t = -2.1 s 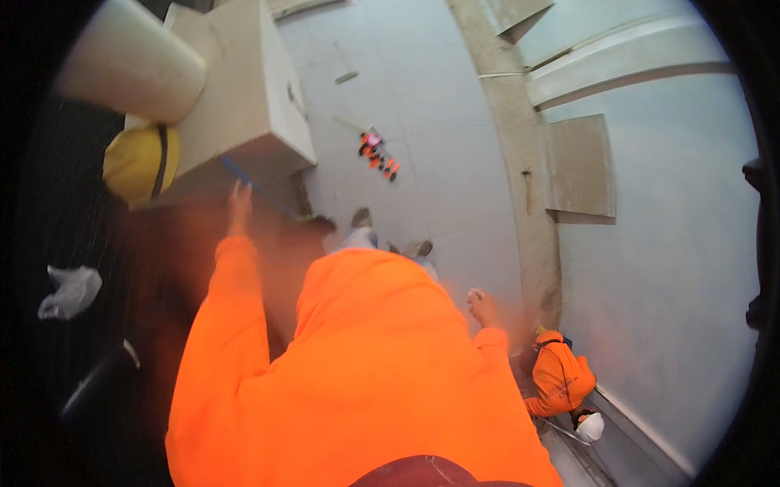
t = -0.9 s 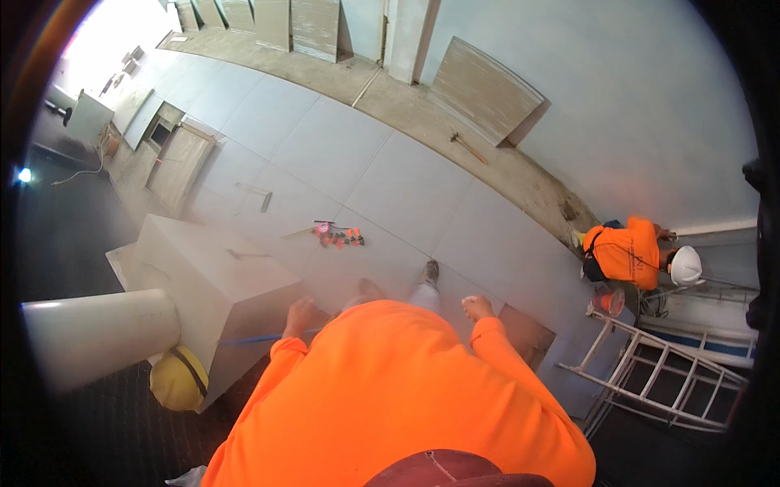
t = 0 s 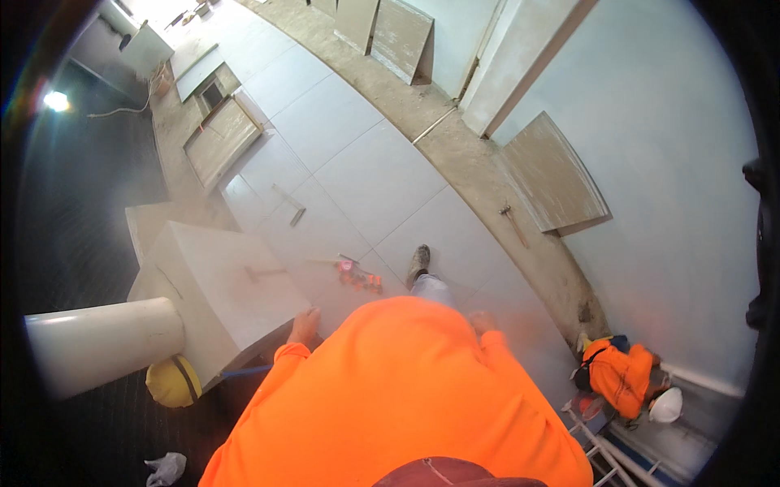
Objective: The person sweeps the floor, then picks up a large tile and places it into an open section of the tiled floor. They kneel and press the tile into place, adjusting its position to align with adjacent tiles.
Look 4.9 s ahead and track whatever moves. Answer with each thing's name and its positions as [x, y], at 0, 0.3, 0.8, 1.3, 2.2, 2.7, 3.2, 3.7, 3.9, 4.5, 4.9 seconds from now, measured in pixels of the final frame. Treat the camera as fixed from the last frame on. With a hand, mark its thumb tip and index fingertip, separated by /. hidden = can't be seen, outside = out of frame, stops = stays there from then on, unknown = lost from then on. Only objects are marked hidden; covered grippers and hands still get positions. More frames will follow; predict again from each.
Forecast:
left hand: [318, 309]/[317, 308] [321, 283]/[319, 282] [329, 280]/[331, 286] [271, 153]/[271, 156] [288, 138]/[293, 145] [243, 104]/[247, 110] [272, 111]/[274, 117] [270, 77]/[272, 83] [291, 74]/[294, 80] [323, 60]/[329, 68] [324, 67]/[328, 73]
right hand: [470, 314]/[472, 321] [490, 220]/[490, 224] [447, 197]/[448, 204] [426, 123]/[429, 129] [365, 50]/[368, 55] [362, 55]/[363, 56] [326, 40]/[332, 42] [320, 29]/[321, 33] [317, 32]/[319, 37] [335, 18]/[340, 17] [286, 25]/[292, 25]

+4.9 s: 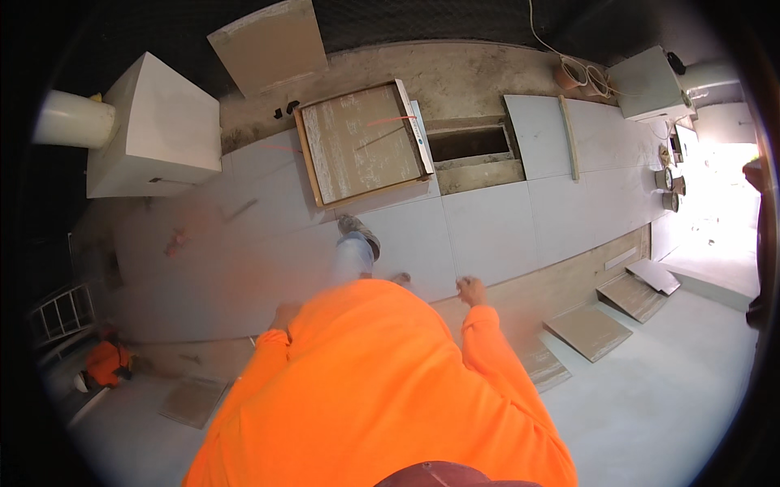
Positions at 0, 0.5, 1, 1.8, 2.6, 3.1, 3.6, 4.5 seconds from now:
large grey floor tile with beige back: [361, 141] [361, 141] [361, 141] [369, 150] [368, 148] [367, 156] [378, 186] [377, 200]
left hand: [302, 303]/[302, 301] [292, 226]/[291, 226] [334, 215]/[329, 212] [320, 210]/[319, 212] [312, 192]/[310, 201] [322, 229]/[313, 240] [325, 259]/[313, 270] [313, 244]/[310, 252]
right hand: [458, 278]/[459, 282] [440, 235]/[442, 238] [409, 179]/[413, 177] [441, 173]/[449, 170] [432, 159]/[448, 166] [442, 189]/[456, 200] [459, 213]/[476, 220] [445, 194]/[451, 198]

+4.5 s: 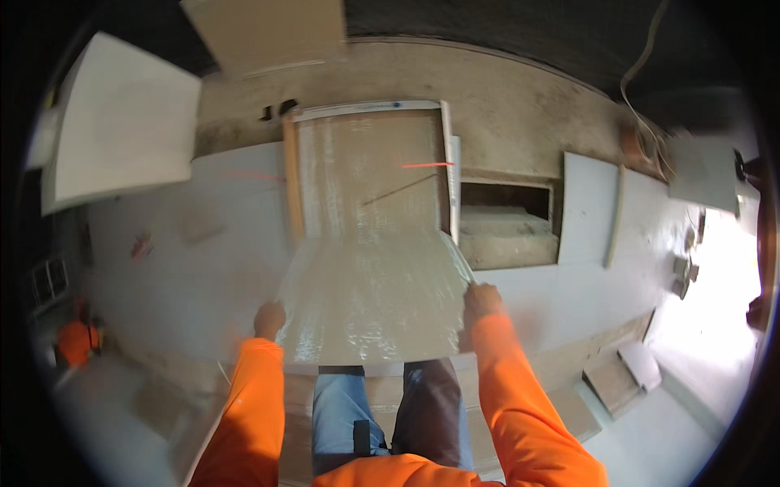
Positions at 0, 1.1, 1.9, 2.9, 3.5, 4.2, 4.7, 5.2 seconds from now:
large grey floor tile with beige back: [375, 292] [440, 363] [339, 373] [213, 345] [150, 318] [132, 298] [127, 308] [106, 302]
left hand: [280, 302]/[275, 307] [364, 395]/[365, 391] [323, 421]/[330, 421] [217, 392]/[224, 391] [166, 363]/[174, 364] [156, 347]/[164, 348] [161, 340]/[166, 337] [116, 293]/[120, 285]
right hand: [468, 286]/[474, 290] [547, 276]/[560, 265] [356, 254]/[369, 235] [206, 235]/[219, 221] [135, 236]/[143, 227] [105, 235]/[107, 226] [98, 271]/[99, 264] [105, 308]/[107, 306]

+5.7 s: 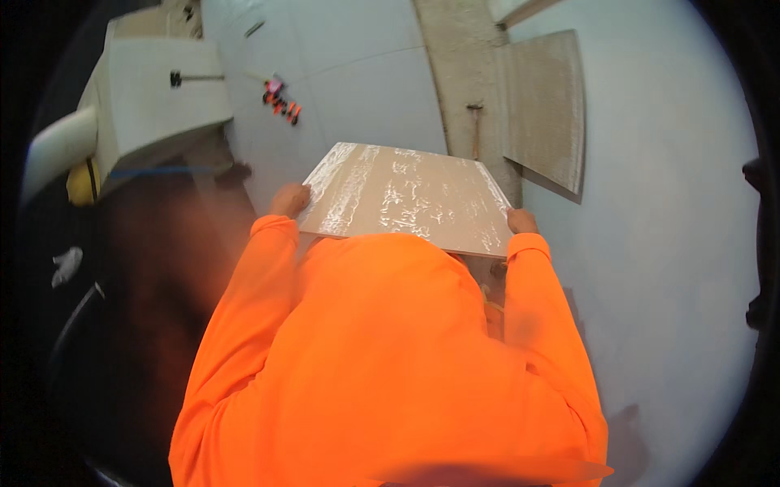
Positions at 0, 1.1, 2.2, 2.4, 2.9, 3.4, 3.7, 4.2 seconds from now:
large grey floor tile with beige back: [407, 192] [416, 171] [415, 153] [411, 150] [418, 148] [382, 150] [328, 177] [346, 164]
left hand: [309, 190]/[300, 199] [313, 167]/[301, 182] [276, 167]/[284, 183] [277, 163]/[287, 179] [301, 164]/[303, 182] [295, 178]/[300, 190] [278, 192]/[283, 189] [286, 180]/[297, 181]
right hand: [508, 210]/[516, 220] [518, 197]/[523, 216] [536, 191]/[536, 197] [533, 186]/[533, 192] [521, 177]/[525, 176] [371, 201]/[378, 171] [345, 221]/[346, 205] [364, 201]/[363, 187]

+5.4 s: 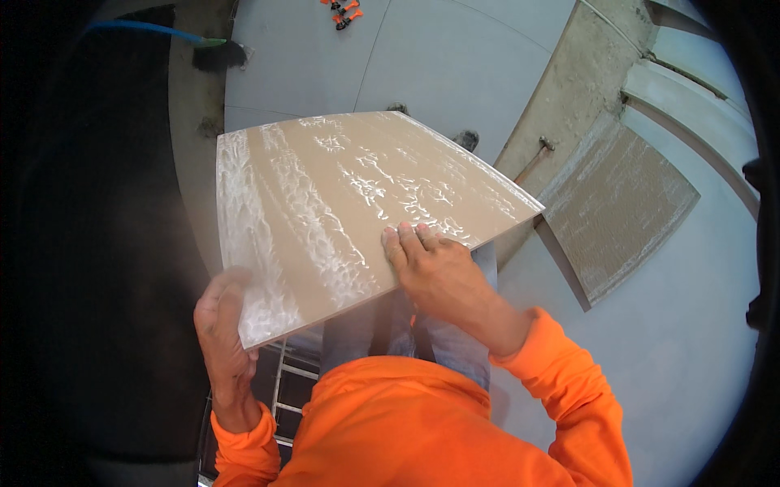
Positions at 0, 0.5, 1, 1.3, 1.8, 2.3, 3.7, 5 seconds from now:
large grey floor tile with beige back: [356, 197] [308, 234] [179, 238] [221, 209] [207, 201] [228, 143] [293, 260] [353, 108]
left hand: [231, 280]/[245, 273] [216, 309]/[235, 296] [127, 287]/[144, 267] [177, 165]/[191, 155] [178, 147]/[186, 135] [140, 109]/[155, 116] [223, 233]/[217, 238] [282, 111]/[281, 122]
right hand: [405, 262]/[393, 229] [393, 282]/[379, 249] [297, 299]/[271, 267] [267, 284]/[249, 250] [274, 268]/[289, 254] [424, 94]/[478, 114] [387, 291]/[400, 305] [439, 137]/[439, 152]

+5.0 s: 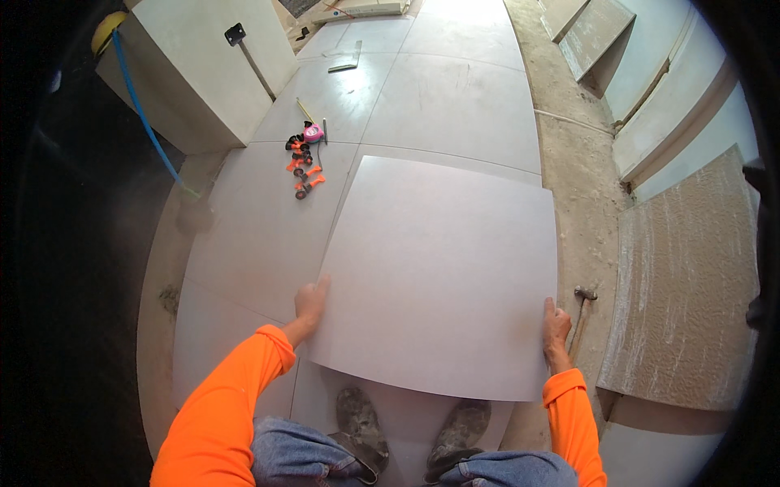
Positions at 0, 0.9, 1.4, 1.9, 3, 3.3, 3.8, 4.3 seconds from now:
large grey floor tile with beige back: [441, 270] [437, 251] [435, 246] [432, 251] [428, 251] [422, 250] [435, 258] [432, 243]
left hand: [328, 274]/[320, 297] [328, 268]/[321, 282] [306, 220]/[291, 210] [324, 347]/[318, 297] [327, 340]/[321, 300] [320, 336]/[314, 297] [324, 335]/[317, 292] [315, 316]/[304, 280]
right hand: [551, 295]/[552, 319] [539, 285]/[547, 300] [575, 241]/[579, 252] [500, 371]/[532, 339] [505, 377]/[526, 349] [499, 376]/[522, 347] [504, 372]/[529, 340] [506, 357]/[522, 348]

